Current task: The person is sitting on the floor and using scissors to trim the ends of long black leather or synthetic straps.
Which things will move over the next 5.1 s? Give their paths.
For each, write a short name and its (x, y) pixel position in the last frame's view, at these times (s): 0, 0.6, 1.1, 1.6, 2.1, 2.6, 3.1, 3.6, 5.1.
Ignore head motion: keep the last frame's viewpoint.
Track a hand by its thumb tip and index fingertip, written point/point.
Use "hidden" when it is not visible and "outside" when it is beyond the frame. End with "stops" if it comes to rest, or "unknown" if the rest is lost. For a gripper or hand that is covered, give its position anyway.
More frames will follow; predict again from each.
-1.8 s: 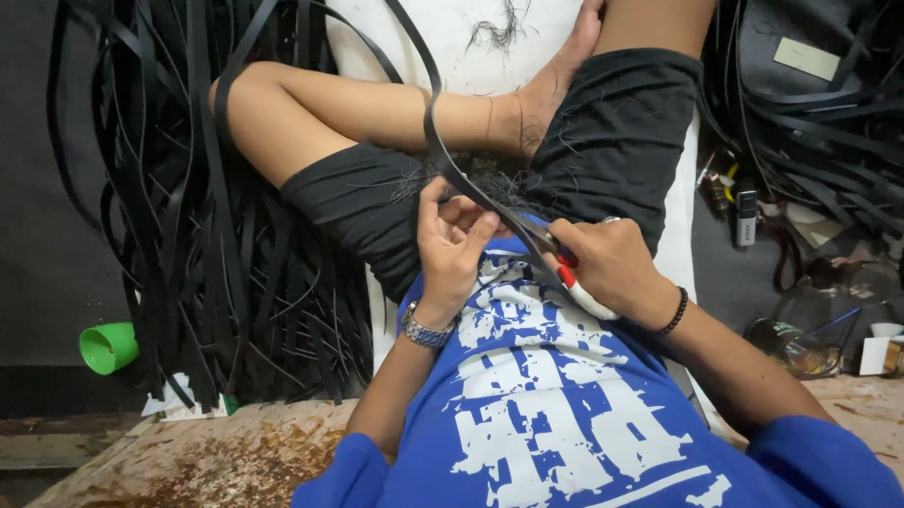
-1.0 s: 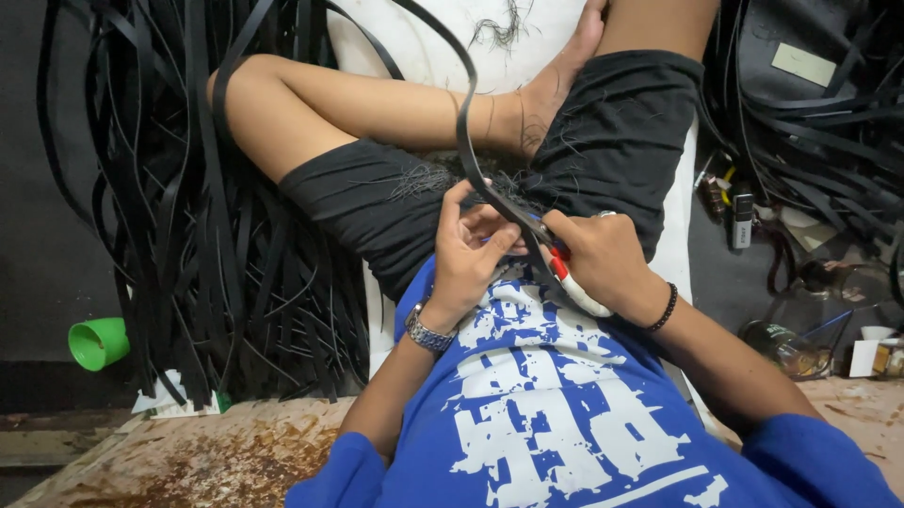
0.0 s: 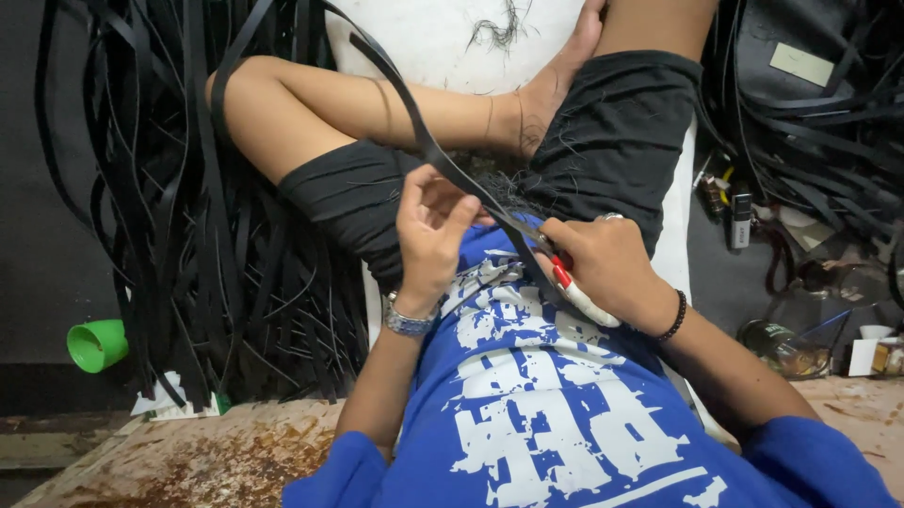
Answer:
red and white handled scissors: (552, 258) (555, 258) (550, 252) (549, 250) (564, 234) (577, 245) (555, 252) (553, 251) (549, 246)
long black strap: (477, 195) (480, 200) (493, 204) (496, 205) (505, 213) (488, 201) (477, 191) (483, 194) (501, 209)
left hand: (476, 199)/(452, 167) (479, 209)/(444, 164) (508, 224)/(476, 171) (511, 228)/(484, 174) (512, 227)/(482, 173) (465, 190)/(441, 141) (493, 213)/(448, 160) (507, 224)/(471, 170) (515, 230)/(491, 173)
right hand: (540, 255)/(555, 254) (550, 252)/(558, 253) (548, 244)/(550, 241) (538, 245)/(552, 241) (538, 231)/(548, 236) (545, 247)/(556, 256) (541, 248)/(558, 245) (539, 242)/(554, 241) (536, 237)/(552, 237)

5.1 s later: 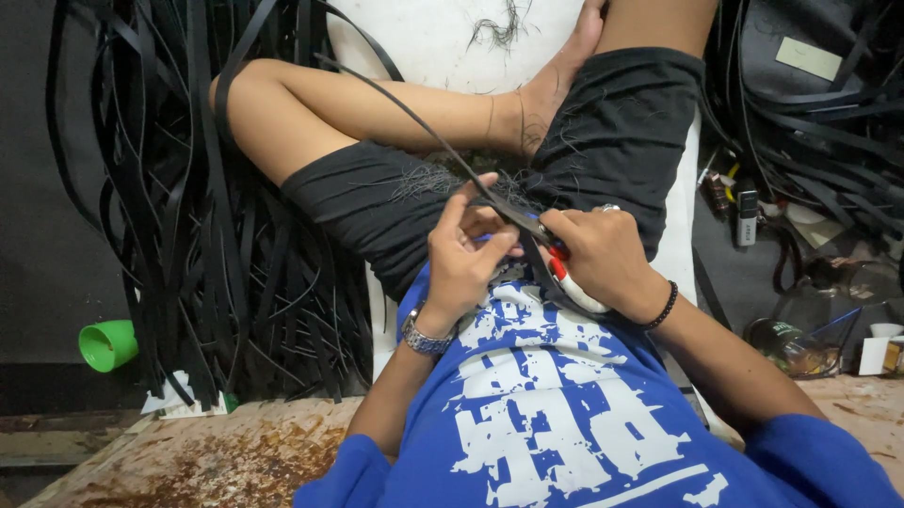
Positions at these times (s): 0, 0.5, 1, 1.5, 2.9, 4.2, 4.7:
red and white handled scissors: (551, 247) (562, 233) (576, 242) (553, 249) (564, 236) (546, 243) (546, 244)
long black strap: (501, 210) (508, 215) (496, 209) (509, 219) (517, 215) (530, 248) (531, 248)
left hand: (516, 231)/(491, 174) (518, 232)/(496, 177) (463, 186)/(441, 144) (493, 206)/(466, 165) (523, 227)/(503, 174) (508, 220)/(444, 153) (494, 210)/(443, 146)

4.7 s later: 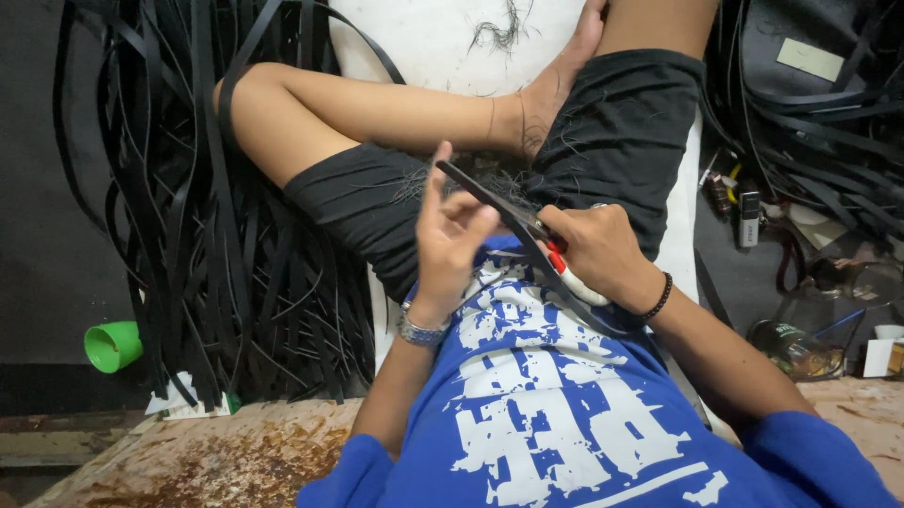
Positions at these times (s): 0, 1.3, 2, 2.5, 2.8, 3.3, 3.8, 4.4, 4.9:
red and white handled scissors: (547, 244) (546, 244) (613, 198) (610, 190) (636, 195) stops
long black strap: (531, 248) (535, 261) (563, 283) (566, 300) (554, 267) (526, 229) (419, 207) (369, 246) (259, 329)
left hand: (495, 210)/(443, 146) (493, 212)/(475, 184) (491, 227)/(465, 210) (480, 240)/(451, 225) (478, 212)/(457, 174) (461, 187)/(479, 164) (209, 146)/(213, 127) (10, 267)/outside outside
right hand: (535, 239)/(551, 237) (530, 237)/(545, 237) (600, 197)/(630, 189) (606, 215)/(623, 174) (573, 235)/(562, 218) (541, 237)/(524, 247) (562, 258)/(553, 282) (725, 240)/(749, 276) unknown

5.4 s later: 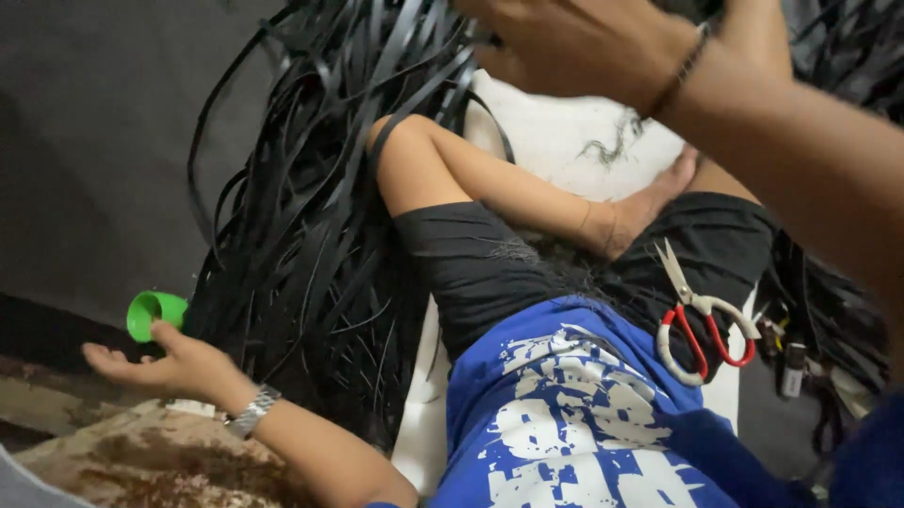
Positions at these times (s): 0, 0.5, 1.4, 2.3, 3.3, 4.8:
left hand: (159, 333)/(84, 351) (437, 254)/(443, 237) (439, 289)/(432, 275) (467, 287)/(457, 267) (457, 237)/(461, 239) (855, 228)/(839, 240)
right hand: (483, 49)/(467, 6) (805, 268)/(803, 256) (709, 352)/(731, 331) (716, 354)/(725, 331) (788, 260)/(792, 249) (891, 192)/(880, 186)

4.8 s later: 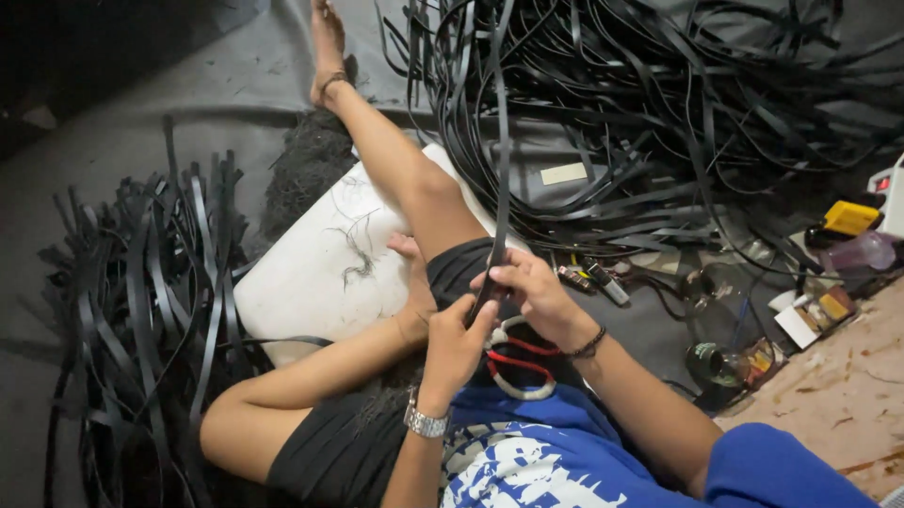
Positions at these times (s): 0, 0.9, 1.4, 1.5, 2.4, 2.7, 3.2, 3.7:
long black strap: (504, 183) (525, 154) (501, 187) (496, 199) (485, 237) (487, 239) (472, 250) (513, 297)
left hand: (494, 307)/(498, 317) (485, 313)/(488, 322) (475, 404)/(480, 409) (468, 439)/(480, 439) (416, 456)/(423, 442) (360, 395)/(352, 383) (429, 358)/(462, 356) (451, 487)/(458, 466)
right hand: (490, 268)/(487, 262) (505, 269)/(480, 268) (516, 241)/(492, 240) (512, 243)/(491, 244) (481, 288)/(467, 279) (467, 367)/(458, 354) (446, 429)/(426, 432) (424, 397)/(417, 429)

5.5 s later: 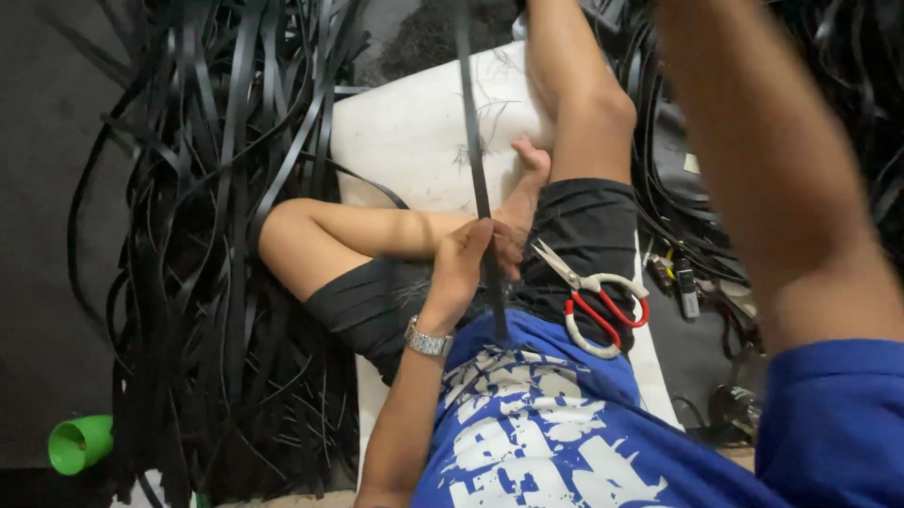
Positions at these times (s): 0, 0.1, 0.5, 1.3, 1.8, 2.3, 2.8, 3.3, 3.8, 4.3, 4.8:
red and white handled scissors: (588, 292) (588, 292) (588, 292) (586, 285) (587, 302) (553, 340) (550, 340) (551, 340) stops
long black strap: (472, 127) (453, 127) (449, 132) (442, 177) (433, 188) (448, 199) (447, 203) (454, 203) (457, 203) (463, 202) (470, 202)
left hand: (487, 221)/(508, 238) (476, 211)/(501, 225) (466, 188)/(493, 192) (470, 282)/(467, 270) (476, 291)/(456, 263) (494, 301)/(473, 271) (492, 301)/(469, 271) (499, 305)/(477, 273) (506, 307)/(485, 273) (515, 311)/(492, 275) (496, 289)/(487, 262)

